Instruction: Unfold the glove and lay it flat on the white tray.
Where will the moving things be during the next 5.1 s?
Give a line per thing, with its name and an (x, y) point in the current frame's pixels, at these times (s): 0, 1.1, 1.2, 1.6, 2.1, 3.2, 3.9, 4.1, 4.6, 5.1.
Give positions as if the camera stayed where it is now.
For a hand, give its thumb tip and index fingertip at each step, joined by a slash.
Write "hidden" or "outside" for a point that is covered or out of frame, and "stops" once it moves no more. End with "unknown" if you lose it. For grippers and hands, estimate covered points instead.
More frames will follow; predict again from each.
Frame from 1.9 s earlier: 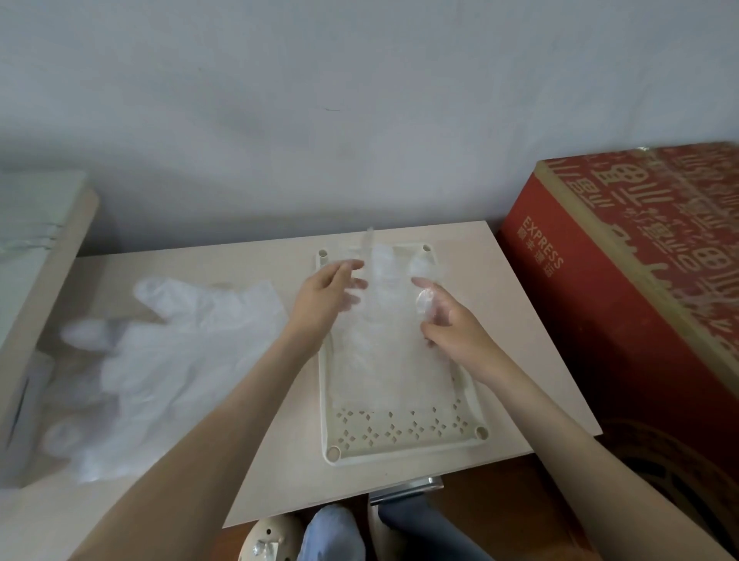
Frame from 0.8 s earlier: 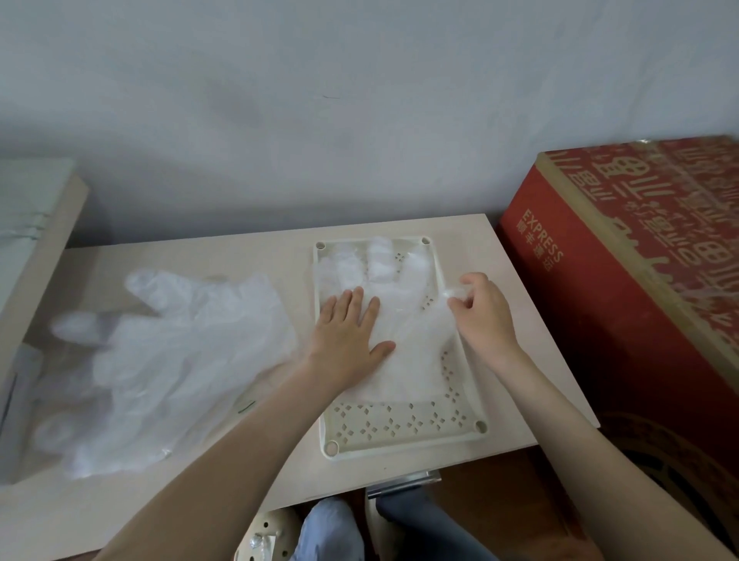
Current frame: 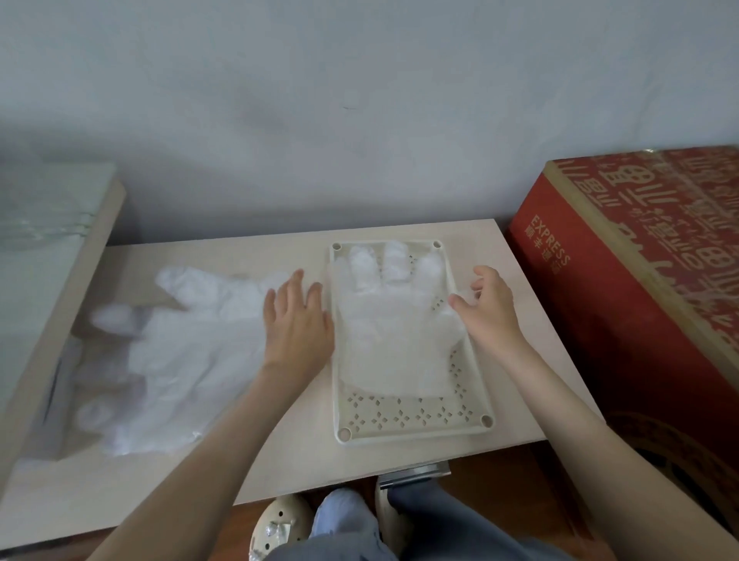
clear plastic glove: (196, 353) (306, 263) (356, 275) (399, 317) (396, 327) (387, 327) (390, 330) (387, 317) (389, 331) (390, 330)
left hand: (321, 312)/(313, 286) (337, 290)/(340, 295) (374, 312)/(376, 310) (393, 324)/(404, 315) (376, 301)/(385, 309) (358, 291)/(379, 280) (373, 306)/(373, 274) (359, 306)/(365, 288) (341, 309)/(347, 296) (353, 311)/(338, 279)
right hand: (451, 295)/(473, 267) (382, 254)/(354, 285) (399, 247)/(352, 281) (407, 287)/(392, 274) (446, 279)/(416, 299) (413, 296)/(403, 299) (396, 296)/(385, 268) (412, 278)/(413, 242) (405, 320)/(402, 243) (393, 285)/(390, 284)

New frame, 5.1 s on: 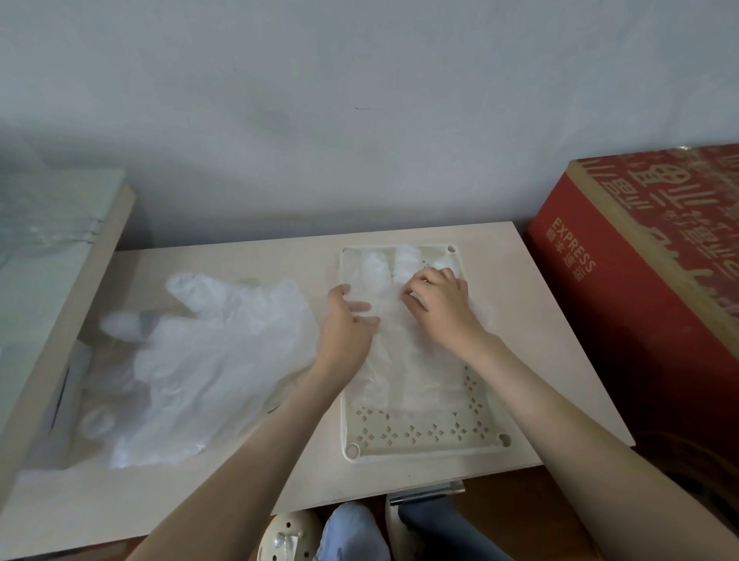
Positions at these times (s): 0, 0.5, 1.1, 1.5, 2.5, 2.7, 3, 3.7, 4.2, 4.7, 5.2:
clear plastic glove: (202, 361) (202, 361) (202, 361) (202, 361) (202, 361) (202, 361) (202, 361) (202, 361) (207, 351) (397, 321) (417, 327)
left hand: (363, 319)/(348, 286) (384, 337)/(361, 287) (407, 340)/(379, 287) (397, 333)/(375, 293) (422, 337)/(397, 291) (416, 343)/(399, 294) (416, 346)/(397, 297) (261, 356)/(240, 346) (232, 355)/(233, 357) (378, 346)/(402, 343) (398, 295)/(366, 298)
right hand: (406, 292)/(403, 291) (410, 271)/(407, 278) (407, 265)/(408, 273) (411, 272)/(415, 267) (422, 302)/(446, 272) (442, 301)/(450, 268) (440, 306)/(436, 272) (405, 305)/(393, 280) (350, 311)/(343, 308) (422, 251)/(375, 274) (435, 313)/(414, 287)

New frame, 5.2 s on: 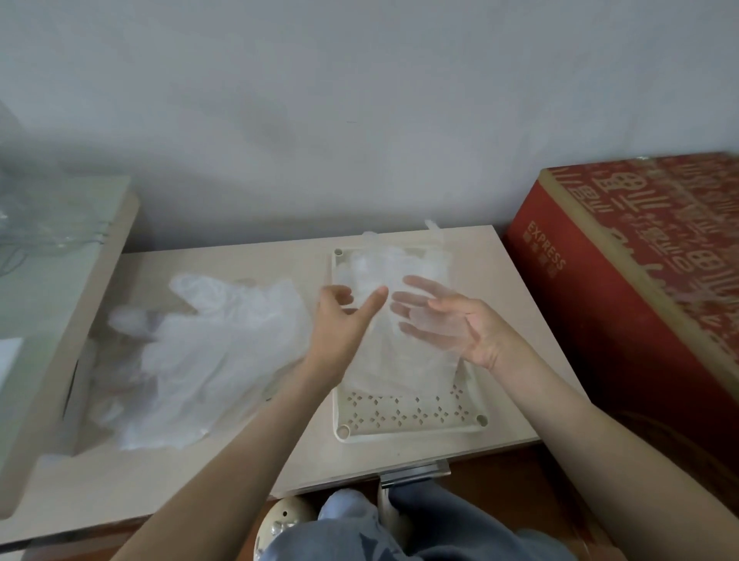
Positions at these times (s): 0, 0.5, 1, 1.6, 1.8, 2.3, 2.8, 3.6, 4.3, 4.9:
clear plastic glove: (404, 318) (406, 328) (400, 325) (391, 323) (394, 326) (394, 331) stops
left hand: (387, 289)/(358, 294) (372, 312)/(373, 315) (346, 254)/(373, 270) (359, 256)/(361, 237) (337, 245)/(319, 220) (374, 323)/(354, 302) (387, 321)/(362, 278) (421, 341)/(407, 292) (407, 329)/(394, 293) (256, 339)/(245, 337)
right hand: (420, 305)/(401, 284) (418, 285)/(396, 269) (414, 288)/(389, 267) (404, 285)/(392, 275) (411, 281)/(399, 273) (408, 286)/(393, 283) (395, 275)/(400, 261) (443, 311)/(447, 271) (443, 299)/(455, 267) (328, 307)/(312, 300)

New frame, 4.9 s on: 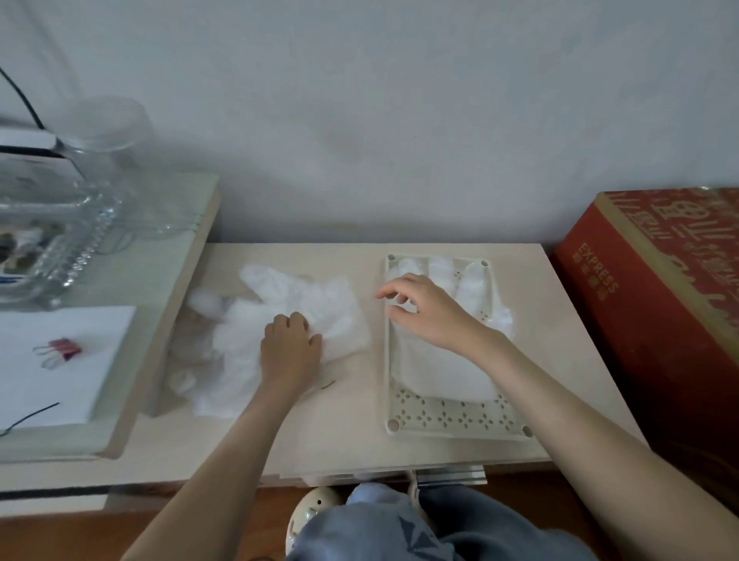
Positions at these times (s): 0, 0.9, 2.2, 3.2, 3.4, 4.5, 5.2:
clear plastic glove: (271, 330) (431, 304) (454, 332) (448, 332) (448, 332) (441, 334) (439, 335)
left hand: (313, 331)/(302, 328) (446, 346)/(446, 346) (423, 306)/(425, 285) (419, 282)/(408, 241) (455, 334)/(444, 293) (442, 330)/(441, 298) (440, 330)/(439, 297)
right hand: (388, 306)/(373, 299) (441, 274)/(415, 287) (487, 313)/(483, 302) (499, 336)/(501, 336) (494, 331)/(502, 340) (437, 284)/(444, 284) (464, 294)/(456, 275)

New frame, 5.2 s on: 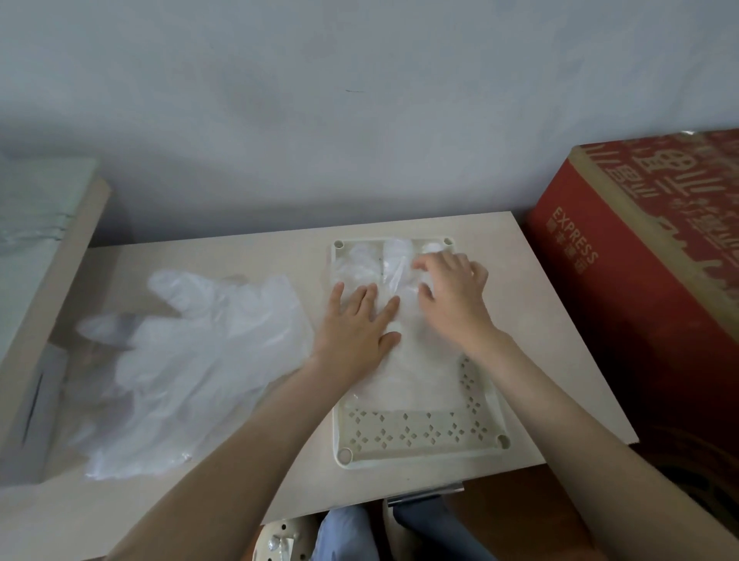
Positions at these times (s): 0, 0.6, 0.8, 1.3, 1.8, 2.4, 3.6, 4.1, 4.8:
clear plastic glove: (189, 362) (189, 362) (189, 362) (189, 362) (184, 357) (362, 324) (403, 330) (409, 322) (403, 327)
left hand: (399, 328)/(397, 288) (402, 331)/(397, 288) (366, 321)/(374, 278) (223, 372)/(208, 365) (180, 362)/(197, 364) (323, 353)/(338, 365) (384, 313)/(379, 297) (350, 226)/(384, 241) (374, 261)/(392, 262)
right hand: (424, 283)/(414, 260) (437, 308)/(448, 272) (478, 292)/(475, 267) (411, 312)/(406, 297) (345, 326)/(342, 324) (375, 258)/(345, 311) (424, 298)/(420, 267) (432, 286)/(408, 268) (423, 261)/(412, 234)

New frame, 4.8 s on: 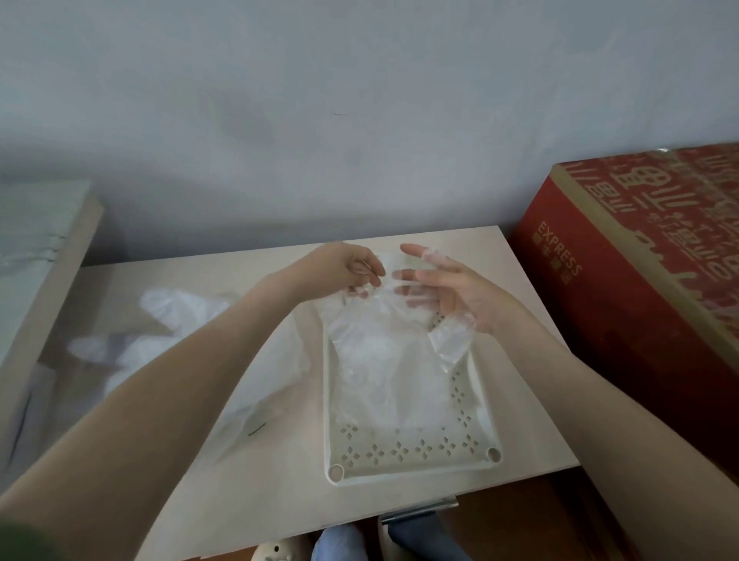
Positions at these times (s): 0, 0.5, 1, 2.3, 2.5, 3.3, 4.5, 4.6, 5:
clear plastic glove: (393, 341) (394, 349) (396, 346) (396, 341) (396, 342) (388, 359) hidden hidden hidden
clear plastic glove: (167, 364) (167, 364) (167, 364) (167, 364) (167, 364) (183, 372) (397, 344) stops
left hand: (364, 276)/(381, 277) (370, 288)/(364, 254) (418, 357)/(405, 299) (406, 351)/(399, 302) (416, 353)/(401, 303) (209, 374)/(217, 377) (365, 316)/(342, 293) (373, 328)/(353, 298) (382, 346)/(370, 306)
right hand: (411, 276)/(400, 250) (417, 286)/(401, 281) (410, 305)/(419, 265) (396, 339)/(403, 305) (411, 325)/(429, 294) (342, 331)/(334, 299) (435, 331)/(425, 312) (436, 336)/(424, 315) (433, 340)/(419, 315)

